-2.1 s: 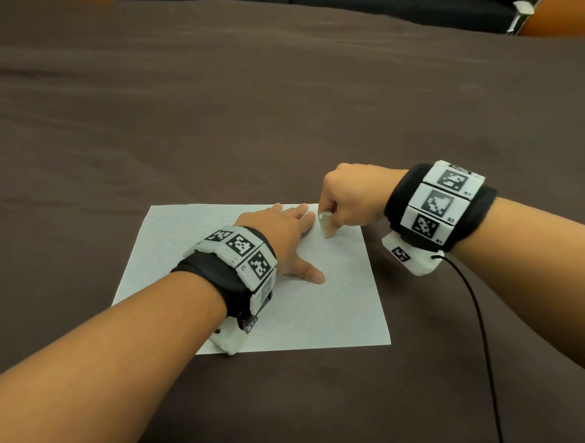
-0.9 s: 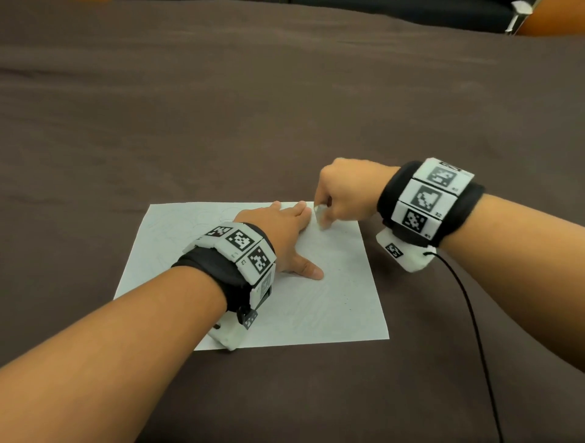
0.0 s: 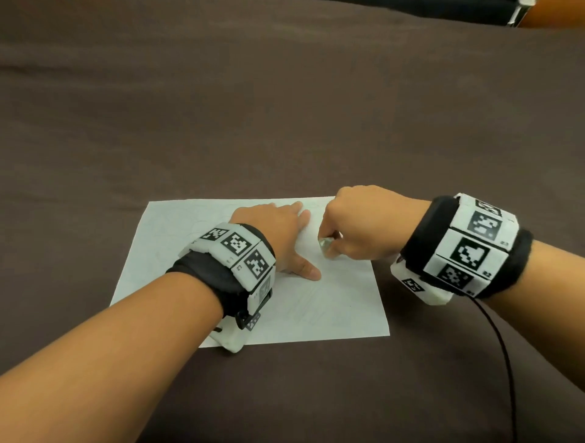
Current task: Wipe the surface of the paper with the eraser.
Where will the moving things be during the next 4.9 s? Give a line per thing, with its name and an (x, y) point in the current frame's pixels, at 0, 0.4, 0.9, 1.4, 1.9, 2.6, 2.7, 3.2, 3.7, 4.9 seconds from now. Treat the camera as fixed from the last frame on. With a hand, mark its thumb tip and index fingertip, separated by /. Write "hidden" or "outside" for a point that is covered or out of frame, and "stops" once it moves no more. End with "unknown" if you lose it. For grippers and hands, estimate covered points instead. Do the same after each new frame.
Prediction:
small white eraser: (325, 246) (320, 218) (320, 226) (327, 245) (337, 304) (332, 287) (330, 304) (337, 291) (334, 299) (333, 276)
right hand: (327, 243)/(335, 246) (320, 219)/(323, 222) (320, 230)/(326, 234) (324, 253)/(324, 251) (334, 310)/(335, 307) (330, 291)/(340, 291) (329, 303)/(341, 305) (335, 300)/(339, 296) (331, 309)/(332, 303) (332, 284)/(334, 284)

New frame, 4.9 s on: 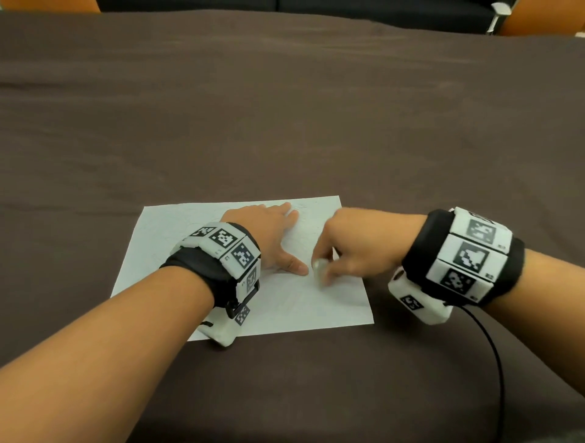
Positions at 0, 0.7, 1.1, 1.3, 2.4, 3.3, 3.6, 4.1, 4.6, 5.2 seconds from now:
small white eraser: (319, 269) (320, 273) (323, 275) (321, 234) (302, 193) (306, 200) (305, 206) (304, 210) (300, 192) (300, 197)
right hand: (318, 276)/(321, 277) (318, 271)/(330, 274) (321, 284)/(329, 281) (319, 242)/(322, 241) (304, 193)/(301, 199) (306, 200)/(305, 205) (306, 208)/(306, 211) (305, 210)/(302, 214) (307, 190)/(305, 198) (304, 195)/(310, 202)

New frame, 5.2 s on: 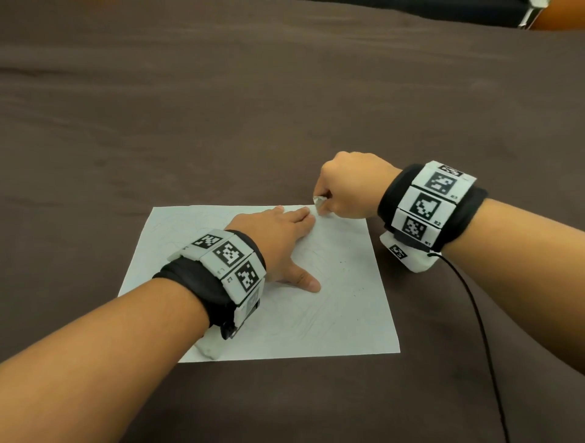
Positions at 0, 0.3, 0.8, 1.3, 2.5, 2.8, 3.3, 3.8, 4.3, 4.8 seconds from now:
small white eraser: (319, 204) (324, 217) (326, 230) (330, 242) (334, 252) (321, 197) (328, 245) (333, 274) (331, 274) (328, 260)
right hand: (324, 202)/(329, 210) (323, 217)/(323, 221) (324, 234)/(324, 235) (329, 248)/(328, 249) (332, 259)/(333, 258) (320, 204)/(319, 206) (327, 250)/(325, 249) (331, 276)/(341, 278) (330, 275)/(335, 277) (327, 262)/(330, 268)

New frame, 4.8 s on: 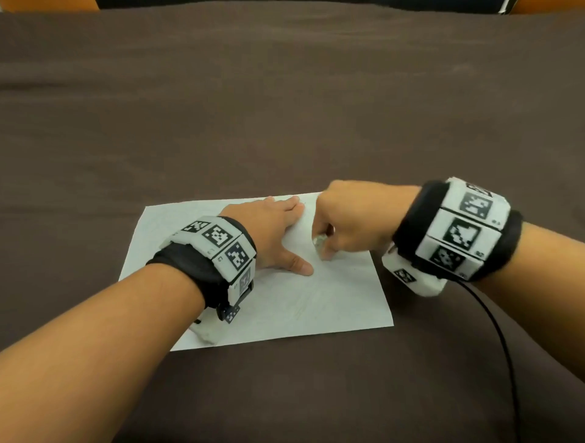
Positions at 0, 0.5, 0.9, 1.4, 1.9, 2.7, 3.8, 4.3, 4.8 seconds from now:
small white eraser: (319, 244) (320, 235) (325, 270) (329, 288) (330, 297) (326, 236) (308, 204) (307, 204) (302, 190)
right hand: (319, 246)/(322, 252) (320, 237)/(320, 243) (323, 277)/(326, 274) (330, 296)/(334, 293) (329, 302)/(329, 300) (325, 248)/(329, 248) (309, 207)/(314, 208) (307, 206)/(310, 208) (304, 193)/(306, 200)

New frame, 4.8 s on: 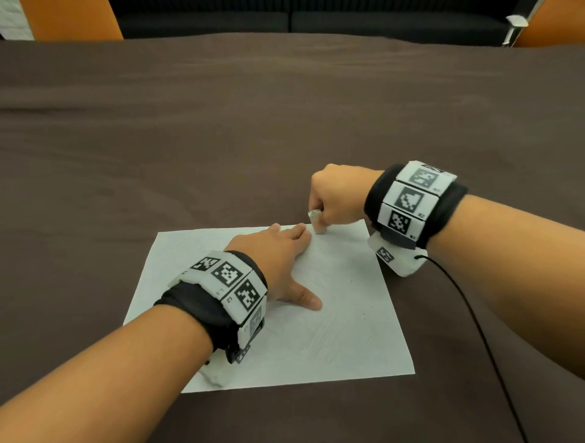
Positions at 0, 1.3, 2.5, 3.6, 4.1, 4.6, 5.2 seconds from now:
small white eraser: (315, 220) (326, 264) (330, 283) (334, 302) (335, 293) (333, 275) (333, 276)
right hand: (317, 223)/(319, 231) (326, 264)/(329, 270) (332, 284)/(343, 289) (337, 302)/(344, 305) (335, 295)/(341, 298) (332, 285)/(343, 288) (331, 281)/(338, 283)

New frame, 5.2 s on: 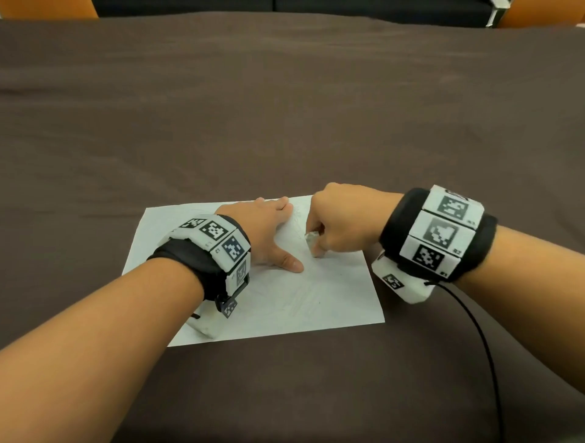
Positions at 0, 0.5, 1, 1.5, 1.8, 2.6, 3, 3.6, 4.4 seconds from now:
small white eraser: (313, 241) (312, 247) (315, 272) (302, 193) (304, 201) (293, 188) (294, 199) (291, 191) (293, 202)
right hand: (310, 245)/(318, 248) (309, 258)/(319, 258) (315, 283)/(330, 281) (303, 197)/(306, 201) (303, 203)/(306, 207) (294, 194)/(293, 199) (294, 207)/(295, 208) (291, 196)/(292, 202) (295, 205)/(299, 210)

